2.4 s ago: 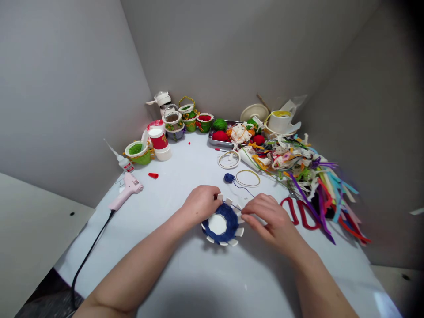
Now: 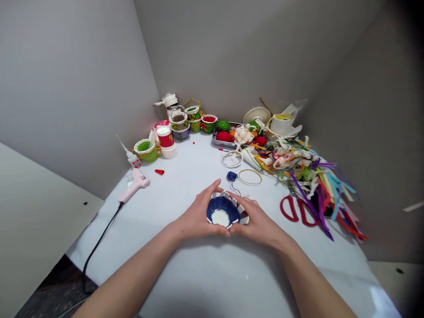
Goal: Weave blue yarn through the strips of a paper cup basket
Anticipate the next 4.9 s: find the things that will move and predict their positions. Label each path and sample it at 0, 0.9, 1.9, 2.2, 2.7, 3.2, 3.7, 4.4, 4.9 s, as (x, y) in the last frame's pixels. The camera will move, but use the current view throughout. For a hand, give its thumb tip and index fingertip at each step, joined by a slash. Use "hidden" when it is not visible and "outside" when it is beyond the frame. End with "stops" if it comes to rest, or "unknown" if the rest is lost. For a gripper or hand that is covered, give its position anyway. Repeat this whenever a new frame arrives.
blue woven paper cup basket: (225, 212) (229, 220) (233, 218) (233, 220) (231, 222) (230, 218) (225, 218) stops
left hand: (230, 238)/(219, 181) (238, 231)/(240, 199) (242, 247)/(240, 199) (237, 254)/(243, 197) (245, 246)/(255, 213) (244, 242)/(252, 207) (236, 204)/(236, 179) (222, 197)/(227, 198) (222, 196)/(226, 198)
right hand: (228, 228)/(226, 193) (231, 221)/(228, 209) (233, 234)/(227, 203) (247, 242)/(235, 199) (235, 218)/(225, 199) (237, 221)/(231, 214) (238, 224)/(233, 214) (244, 204)/(240, 199) (241, 203)/(241, 209)

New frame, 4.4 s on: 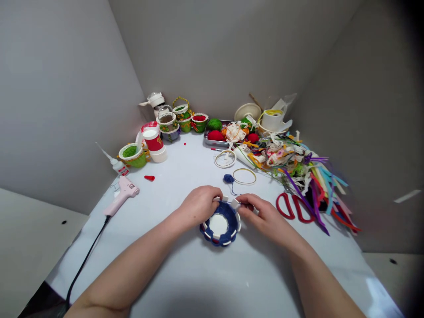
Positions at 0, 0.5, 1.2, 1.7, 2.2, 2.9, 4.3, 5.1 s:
blue woven paper cup basket: (221, 223) (221, 222) (221, 224) (221, 221) (221, 223) (220, 224) (222, 223) (223, 233)
left hand: (216, 202)/(221, 202) (216, 201)/(221, 203) (212, 236)/(219, 220) (209, 237)/(208, 234) (206, 241)/(211, 239) (219, 207)/(221, 193) (214, 203)/(223, 203) (223, 208)/(228, 209)
right hand: (239, 208)/(234, 203) (235, 207)/(237, 213) (233, 206)/(233, 211) (234, 202)/(233, 210) (232, 205)/(234, 213) (231, 206)/(234, 216) (239, 211)/(237, 211) (245, 210)/(237, 206)

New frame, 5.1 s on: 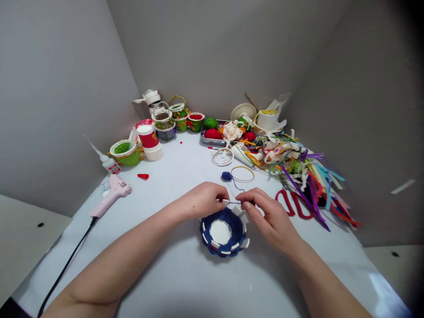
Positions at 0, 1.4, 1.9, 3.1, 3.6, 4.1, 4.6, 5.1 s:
blue woven paper cup basket: (224, 231) (224, 227) (224, 227) (224, 230) (228, 228) (232, 232) stops
left hand: (223, 204)/(228, 206) (215, 205)/(222, 205) (218, 202)/(221, 205) (231, 208)/(236, 203) (229, 199)/(230, 201) (232, 202)/(232, 203) (232, 202)/(232, 204) (226, 211)/(227, 205)
right hand: (247, 204)/(238, 201) (239, 206)/(247, 218) (236, 210)/(244, 223) (240, 205)/(241, 216) (246, 202)/(243, 206) (241, 205)/(241, 209) (252, 206)/(251, 214) (248, 201)/(250, 217)

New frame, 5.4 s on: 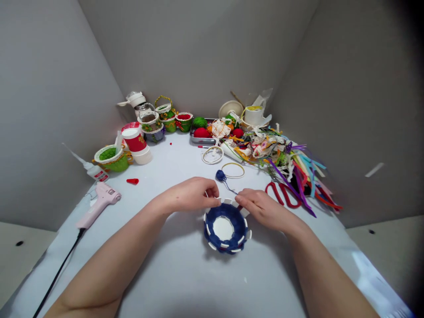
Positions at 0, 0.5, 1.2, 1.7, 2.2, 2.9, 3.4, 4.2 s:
small blue yarn ball: (221, 176) (221, 176) (221, 176) (221, 176) (221, 176) (223, 178) (227, 182) (229, 182)
left hand: (219, 203)/(217, 200) (218, 201)/(215, 206) (206, 196)/(203, 203) (221, 199)/(221, 197) (223, 194)/(220, 198) (226, 203)/(226, 199) (225, 198)/(224, 202) (224, 200)/(223, 203)
right hand: (235, 197)/(242, 213) (236, 196)/(237, 211) (236, 192)/(237, 205) (233, 195)/(226, 200) (235, 194)/(231, 200) (233, 203)/(235, 208) (242, 196)/(242, 199) (239, 198)/(243, 206)

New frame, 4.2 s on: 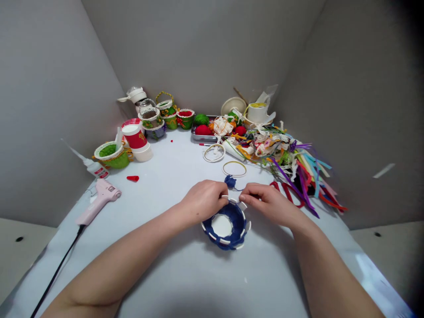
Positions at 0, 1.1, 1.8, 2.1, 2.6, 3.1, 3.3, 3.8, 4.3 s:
left hand: (225, 199)/(224, 202) (219, 196)/(215, 203) (230, 203)/(234, 200) (228, 200)/(227, 202) stops
right hand: (241, 197)/(245, 206) (242, 200)/(241, 204) (234, 201)/(234, 206) (239, 199)/(236, 205) (239, 211)/(236, 205) (237, 209)/(233, 205) (241, 209)/(240, 209) (234, 204)/(236, 209) (247, 201)/(251, 212)

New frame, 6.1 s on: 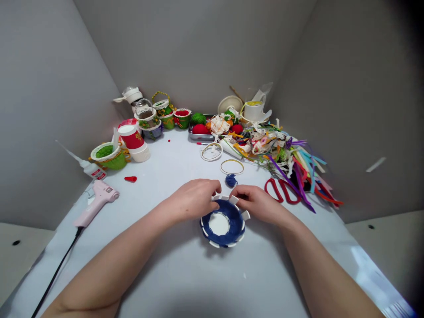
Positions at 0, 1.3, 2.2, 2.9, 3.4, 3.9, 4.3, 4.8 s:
blue woven paper cup basket: (223, 222) (222, 224) (216, 215) (216, 210) (216, 212) (215, 215) stops
left hand: (216, 202)/(220, 197) (225, 198)/(223, 203) (217, 191)/(217, 195) (218, 190)/(217, 193) (213, 191)/(214, 192) (218, 193)/(219, 193) (220, 196)/(224, 194) (224, 197)/(221, 195)
right hand: (237, 202)/(232, 205) (236, 199)/(237, 205) (238, 205)/(235, 208) (238, 194)/(235, 199) (237, 195)/(228, 196) (234, 193)/(229, 194) (235, 193)/(228, 194) (238, 198)/(236, 202)

